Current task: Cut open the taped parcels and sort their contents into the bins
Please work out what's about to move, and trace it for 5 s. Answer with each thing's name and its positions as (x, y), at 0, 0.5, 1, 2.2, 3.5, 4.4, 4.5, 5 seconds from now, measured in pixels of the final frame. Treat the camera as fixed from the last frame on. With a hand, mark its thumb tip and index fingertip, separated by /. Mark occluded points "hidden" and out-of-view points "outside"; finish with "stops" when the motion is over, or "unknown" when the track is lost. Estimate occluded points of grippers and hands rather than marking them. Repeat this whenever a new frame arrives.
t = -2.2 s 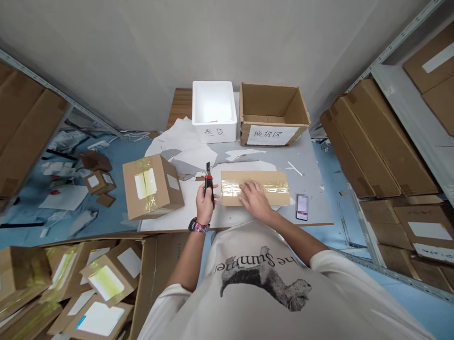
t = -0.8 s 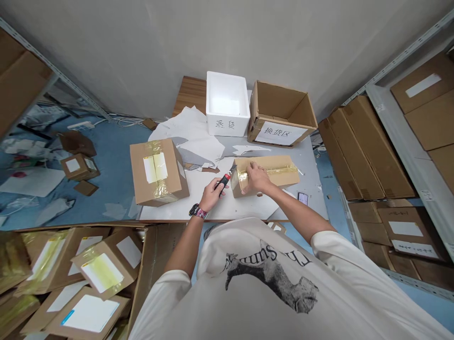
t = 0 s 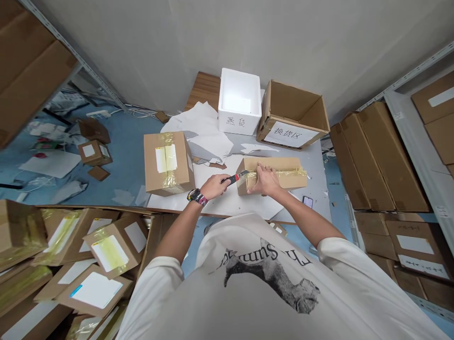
red and black utility knife: (233, 178) (219, 178) (222, 184) (234, 177) (214, 160) (218, 182) stops
left hand: (232, 181)/(234, 184) (219, 181)/(220, 178) (221, 188)/(223, 181) (228, 183)/(234, 176) (211, 168)/(211, 156) (255, 174)/(260, 171) (258, 172)/(264, 165) (263, 169)/(260, 161)
right hand: (248, 191)/(254, 169) (252, 180)/(251, 166) (253, 178)/(252, 155) (253, 172)/(249, 161) (255, 171)/(253, 161) (275, 185)/(278, 172) (273, 186)/(275, 173) (282, 188)/(276, 181)

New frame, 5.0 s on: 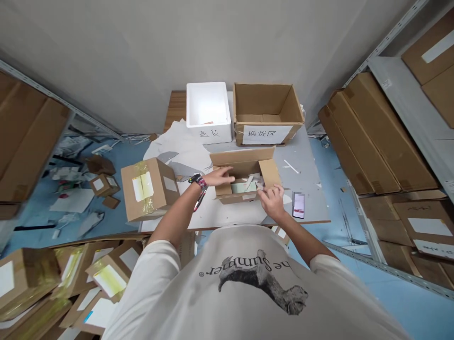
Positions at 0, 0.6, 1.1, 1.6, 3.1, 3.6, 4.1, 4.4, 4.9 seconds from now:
long cardboard parcel: (245, 179) (244, 185) (245, 188) (246, 187) (245, 172) (246, 174) (244, 167) (243, 164) (242, 164)
green and white product box: (243, 187) (243, 187) (243, 187) (243, 187) (242, 178) (235, 179) (241, 169) (247, 160) (222, 136)
left hand: (235, 179)/(236, 170) (231, 190)/(226, 192) (217, 208)/(221, 176) (219, 212)/(222, 176) (226, 193)/(226, 192) (229, 197)/(228, 195) (227, 189)/(225, 186) (225, 183)/(226, 174) (271, 187)/(279, 193)
right hand: (259, 194)/(253, 187) (256, 196)/(252, 191) (275, 197)/(268, 174) (266, 178)/(265, 160) (252, 171)/(245, 167) (244, 190)/(239, 179) (249, 177)/(245, 167) (253, 167)/(249, 153) (233, 139)/(225, 121)

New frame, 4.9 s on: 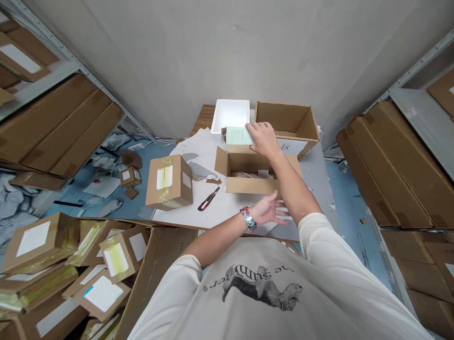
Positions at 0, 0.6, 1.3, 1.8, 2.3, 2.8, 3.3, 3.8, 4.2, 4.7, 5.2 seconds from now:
green and white product box: (241, 136) (242, 153) (251, 194) (249, 208) (242, 211) stops
light blue bottle with steel lid: hidden hidden hidden hidden hidden hidden hidden hidden (245, 208) (244, 208) (253, 200)
left hand: (280, 191)/(287, 200) (235, 173)/(236, 178) (249, 211)/(243, 202) (251, 216)/(245, 204) (244, 215)/(242, 203) (245, 218)/(242, 205) (245, 218)/(245, 204) (245, 218)/(244, 204) (246, 218)/(245, 204) (243, 219)/(244, 204) (242, 218)/(241, 198)
right hand: (250, 143)/(246, 127) (251, 157)/(242, 146) (253, 210)/(238, 211) (249, 214)/(249, 199) (242, 212)/(242, 202) (254, 204)/(249, 195) (247, 210)/(248, 213) (247, 214)/(247, 210) (245, 212)/(248, 202) (244, 214)/(247, 207) (257, 198)/(261, 190)

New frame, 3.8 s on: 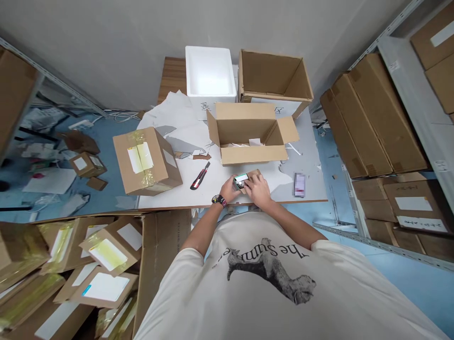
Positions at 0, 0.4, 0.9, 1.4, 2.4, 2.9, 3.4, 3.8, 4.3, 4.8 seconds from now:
green and white product box: (241, 181) (241, 183) (240, 183) (239, 181) (260, 185) stops
light blue bottle with steel lid: hidden (241, 181) (241, 181) (256, 170) (265, 152) (259, 154) (255, 157) (258, 160) (262, 165) (259, 164)
left hand: (242, 190)/(239, 177) (243, 191)/(240, 177) (240, 191)/(239, 178) (240, 191)/(235, 172) (256, 174)/(241, 154) (248, 178)/(242, 162) (243, 180)/(235, 163) (237, 176)/(240, 162) (242, 186)/(242, 168) (235, 177)/(242, 168)
right hand: (245, 186)/(244, 183) (243, 184)/(244, 174) (242, 187)/(243, 179) (260, 168)/(263, 159) (281, 148)/(284, 121) (274, 147)/(273, 125) (270, 152)/(271, 125) (273, 153)/(277, 126) (277, 160)/(279, 126) (276, 158)/(279, 129)

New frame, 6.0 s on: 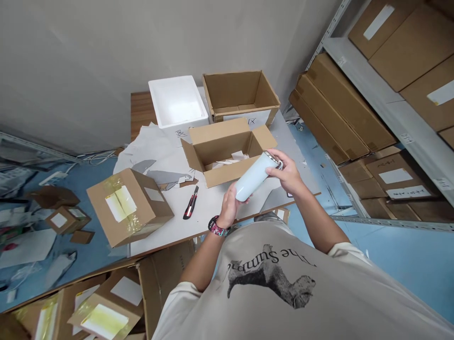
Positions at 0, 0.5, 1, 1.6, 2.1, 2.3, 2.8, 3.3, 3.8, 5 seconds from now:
green and white product box: (253, 191) (254, 182) (238, 196) (234, 197) (233, 200) (234, 200) (233, 200) (230, 201) (230, 205) (230, 205)
light blue bottle with steel lid: (256, 176) (294, 166) (266, 179) (250, 196) (242, 194) (236, 191) (238, 196) (236, 195) (233, 198) (231, 199)
left hand: (235, 187)/(243, 184) (254, 190)/(251, 181) (237, 204)/(235, 192) (235, 207)/(228, 195) (235, 207)/(228, 196) (235, 207)/(229, 196) (236, 206)/(227, 196) (236, 206)/(225, 195) (238, 203)/(230, 193) (233, 205)/(227, 194)
right hand: (265, 170)/(265, 152) (300, 167)/(308, 153) (274, 182)/(278, 166) (252, 204)/(249, 186) (244, 195)/(240, 182) (240, 193)/(238, 178) (244, 204)/(237, 190) (242, 200)/(236, 186) (237, 203)/(232, 189) (240, 201)/(228, 194)

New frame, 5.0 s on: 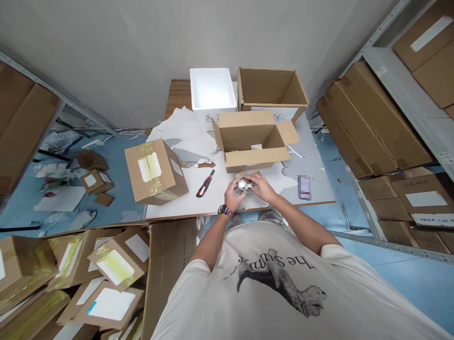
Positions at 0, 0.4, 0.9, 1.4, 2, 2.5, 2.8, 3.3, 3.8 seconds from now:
green and white product box: (241, 189) (241, 187) (242, 187) (245, 185) (246, 187) (246, 189) (263, 186) (293, 94) (275, 37)
left hand: (244, 191)/(240, 179) (243, 190)/(239, 179) (244, 192)/(240, 180) (243, 194)/(238, 177) (246, 194)/(240, 177) (243, 197)/(242, 186) (256, 196)/(255, 183) (283, 123)/(276, 99) (266, 74)/(260, 55)
right hand: (251, 188)/(242, 178) (249, 186)/(247, 185) (250, 184)/(251, 185) (256, 186)/(254, 179) (247, 193)/(254, 176) (247, 196)/(247, 186) (262, 196)/(263, 185) (285, 115)/(290, 94) (270, 52)/(275, 7)

